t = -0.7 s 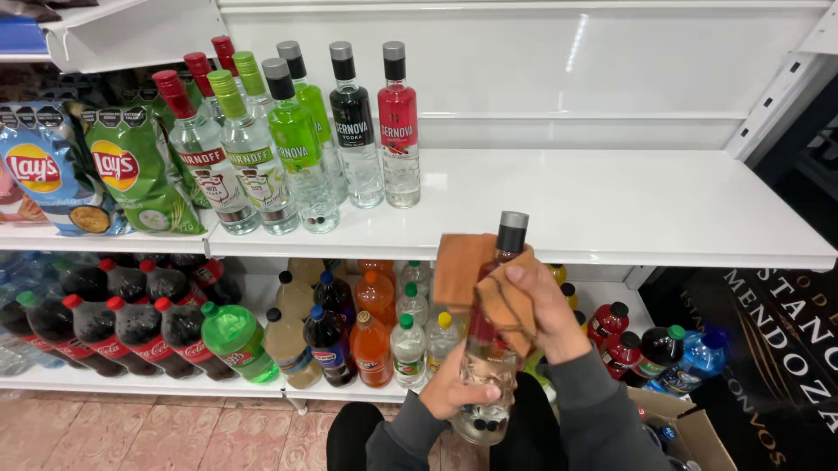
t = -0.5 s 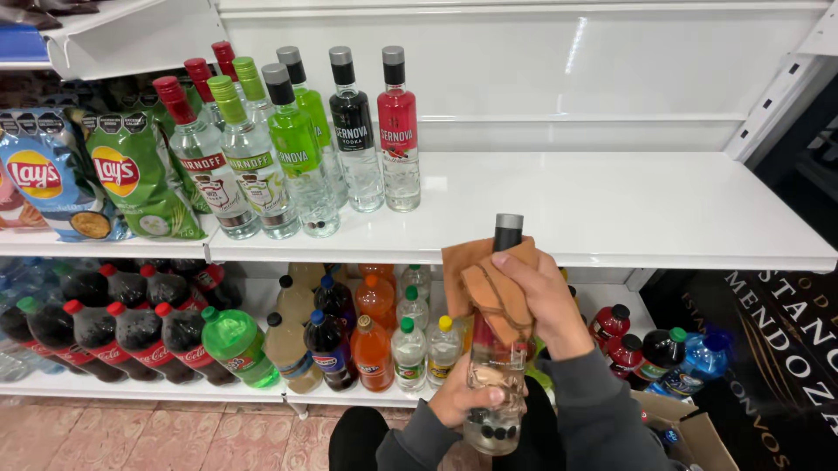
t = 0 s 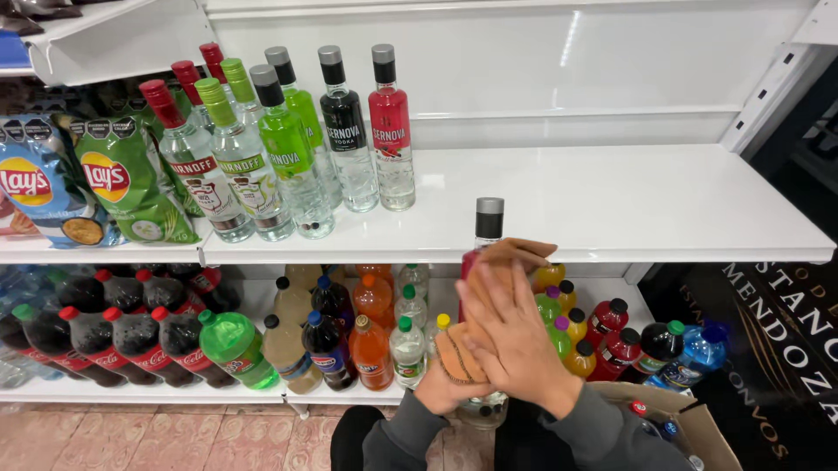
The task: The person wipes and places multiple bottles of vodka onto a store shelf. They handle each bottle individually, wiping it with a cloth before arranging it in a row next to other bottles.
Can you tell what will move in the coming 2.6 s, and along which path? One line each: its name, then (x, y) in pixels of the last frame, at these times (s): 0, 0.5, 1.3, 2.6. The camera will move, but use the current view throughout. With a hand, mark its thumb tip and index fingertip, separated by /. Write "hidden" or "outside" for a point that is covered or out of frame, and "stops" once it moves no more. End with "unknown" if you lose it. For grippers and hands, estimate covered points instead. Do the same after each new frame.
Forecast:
red-label Sernova vodka bottle: (483, 318) (480, 298) (463, 281) (432, 277)
orange-brown cloth: (487, 307) (482, 330) (509, 342) (471, 313)
left hand: (497, 387)/(483, 331) (502, 365)/(491, 317) (490, 342)/(475, 292) (424, 209)/(413, 240)
right hand: (466, 340)/(463, 285) (494, 318)/(478, 279) (503, 356)/(493, 311) (444, 345)/(486, 279)

